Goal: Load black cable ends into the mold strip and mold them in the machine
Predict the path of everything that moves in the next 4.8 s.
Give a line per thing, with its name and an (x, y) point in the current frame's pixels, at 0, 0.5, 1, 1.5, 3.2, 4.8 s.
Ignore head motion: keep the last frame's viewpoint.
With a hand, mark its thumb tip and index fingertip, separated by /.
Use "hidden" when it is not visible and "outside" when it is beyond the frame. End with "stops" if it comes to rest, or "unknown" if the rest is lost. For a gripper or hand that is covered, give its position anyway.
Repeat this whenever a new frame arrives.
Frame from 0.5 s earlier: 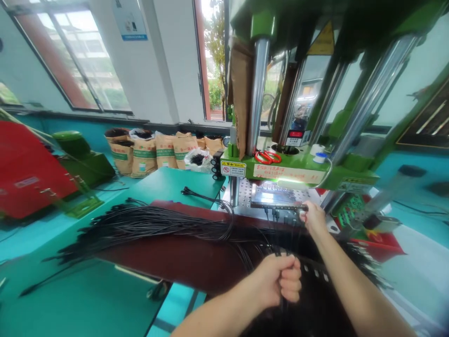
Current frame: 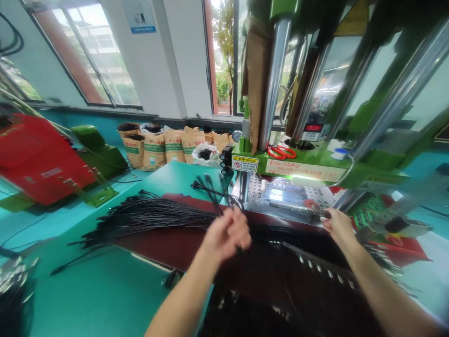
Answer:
bunch of black cables: (226, 220) (229, 196) (235, 196) stops
bunch of black cables: (270, 267) (270, 267) (270, 267) (270, 267) (335, 269) (299, 211)
metal mold strip: (319, 264) (319, 264) (319, 264) (319, 264) (312, 218) (291, 192)
left hand: (232, 208)/(233, 222) (210, 178)/(211, 184) (224, 180)/(222, 194) (224, 181)/(223, 193) (361, 311)/(348, 290) (280, 189)/(279, 192)

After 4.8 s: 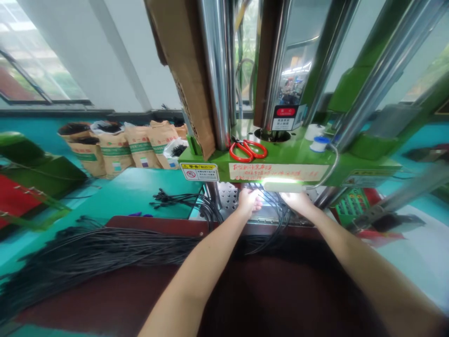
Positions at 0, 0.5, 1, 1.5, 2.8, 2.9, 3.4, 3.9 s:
left hand: (258, 189)/(257, 192) (250, 193)/(249, 188) (260, 191)/(258, 189) (258, 190)/(259, 188) (264, 187)/(266, 190) (264, 188)/(265, 187) (267, 192)/(265, 183) (260, 193)/(257, 182)
right hand: (281, 190)/(281, 189) (281, 190)/(280, 188) (272, 188)/(271, 184) (275, 188)/(269, 188) (269, 186)/(267, 187) (269, 188)/(266, 188) (267, 191)/(263, 188) (274, 192)/(274, 192)

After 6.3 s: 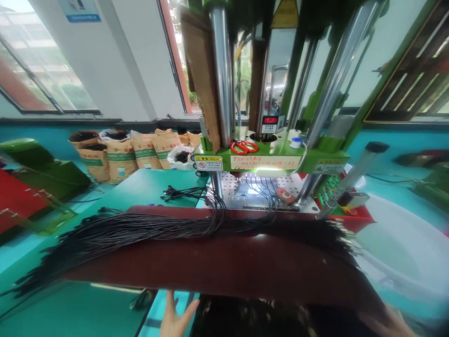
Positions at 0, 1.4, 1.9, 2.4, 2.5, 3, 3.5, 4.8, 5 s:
bunch of black cables: hidden hidden hidden hidden hidden (295, 221) (299, 209) (292, 270) (302, 268)
left hand: (192, 293)/(178, 280) (197, 286)/(188, 281) (199, 285)/(189, 280) (255, 296)/(258, 277) (278, 260)/(284, 242) (294, 227)/(291, 225) (294, 216)/(291, 220) (302, 279)/(297, 286) (314, 280)/(305, 288)

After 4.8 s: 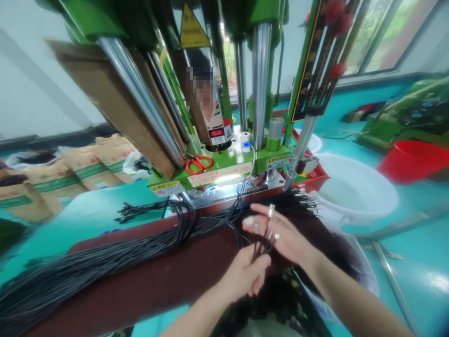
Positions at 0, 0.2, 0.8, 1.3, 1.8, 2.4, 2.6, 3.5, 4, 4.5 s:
bunch of black cables: (261, 251) (269, 246) (279, 238) (264, 225) (263, 229) (273, 236) (274, 239) (272, 239) stops
metal mold strip: (239, 195) (239, 195) (239, 195) (239, 195) (242, 194) (279, 203) (282, 204) (279, 204) (282, 202) (278, 206)
left hand: (272, 255)/(270, 262) (282, 252)/(276, 261) (291, 220)/(290, 230) (268, 205)/(269, 213) (268, 208)/(267, 215) (288, 223)/(282, 226) (290, 224)/(282, 229) (288, 224)/(279, 230) (276, 216)/(272, 222) (283, 221)/(275, 227)
right hand: (264, 224)/(253, 208) (275, 200)/(263, 192) (275, 204)/(261, 205) (261, 188)/(255, 191) (267, 192)/(261, 192) (291, 215)/(286, 223) (294, 216)/(286, 220) (290, 222)/(285, 214) (293, 220)/(290, 214) (290, 221)/(284, 215)

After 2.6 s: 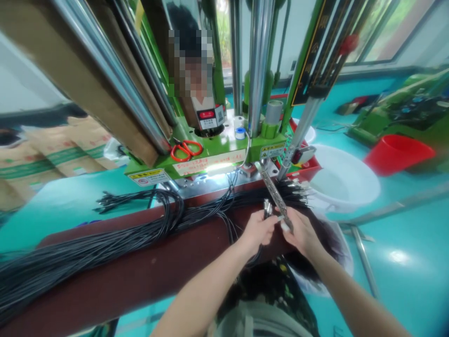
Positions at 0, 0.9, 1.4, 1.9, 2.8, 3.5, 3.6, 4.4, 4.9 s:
bunch of black cables: (265, 229) (263, 230) (259, 227) (260, 229) (256, 228) (245, 225) (247, 224) (249, 225) (244, 223)
metal mold strip: (274, 195) (271, 194) (274, 192) (270, 197) (267, 196) (269, 198) (270, 199) (262, 200) (263, 200)
left hand: (281, 215)/(273, 219) (280, 215)/(270, 221) (268, 207)/(263, 213) (275, 212)/(267, 218) (269, 208)/(262, 215) (245, 196)/(248, 204) (247, 196)/(248, 205) (257, 199)/(256, 210) (245, 192)/(246, 209)
right hand: (286, 207)/(277, 211) (281, 213)/(276, 205) (285, 211)/(281, 204) (282, 212)/(276, 205) (280, 213)/(275, 206) stops

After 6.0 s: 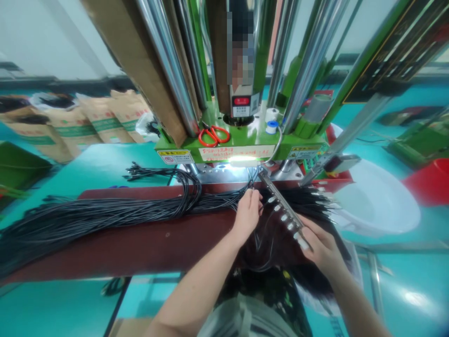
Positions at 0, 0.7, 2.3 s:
metal mold strip: (283, 205) (279, 208) (275, 189)
left hand: (259, 190)/(261, 201) (267, 191)/(255, 208) (237, 195)/(243, 194)
right hand: (301, 226)/(293, 216) (300, 229)/(290, 218) (290, 193)/(281, 190)

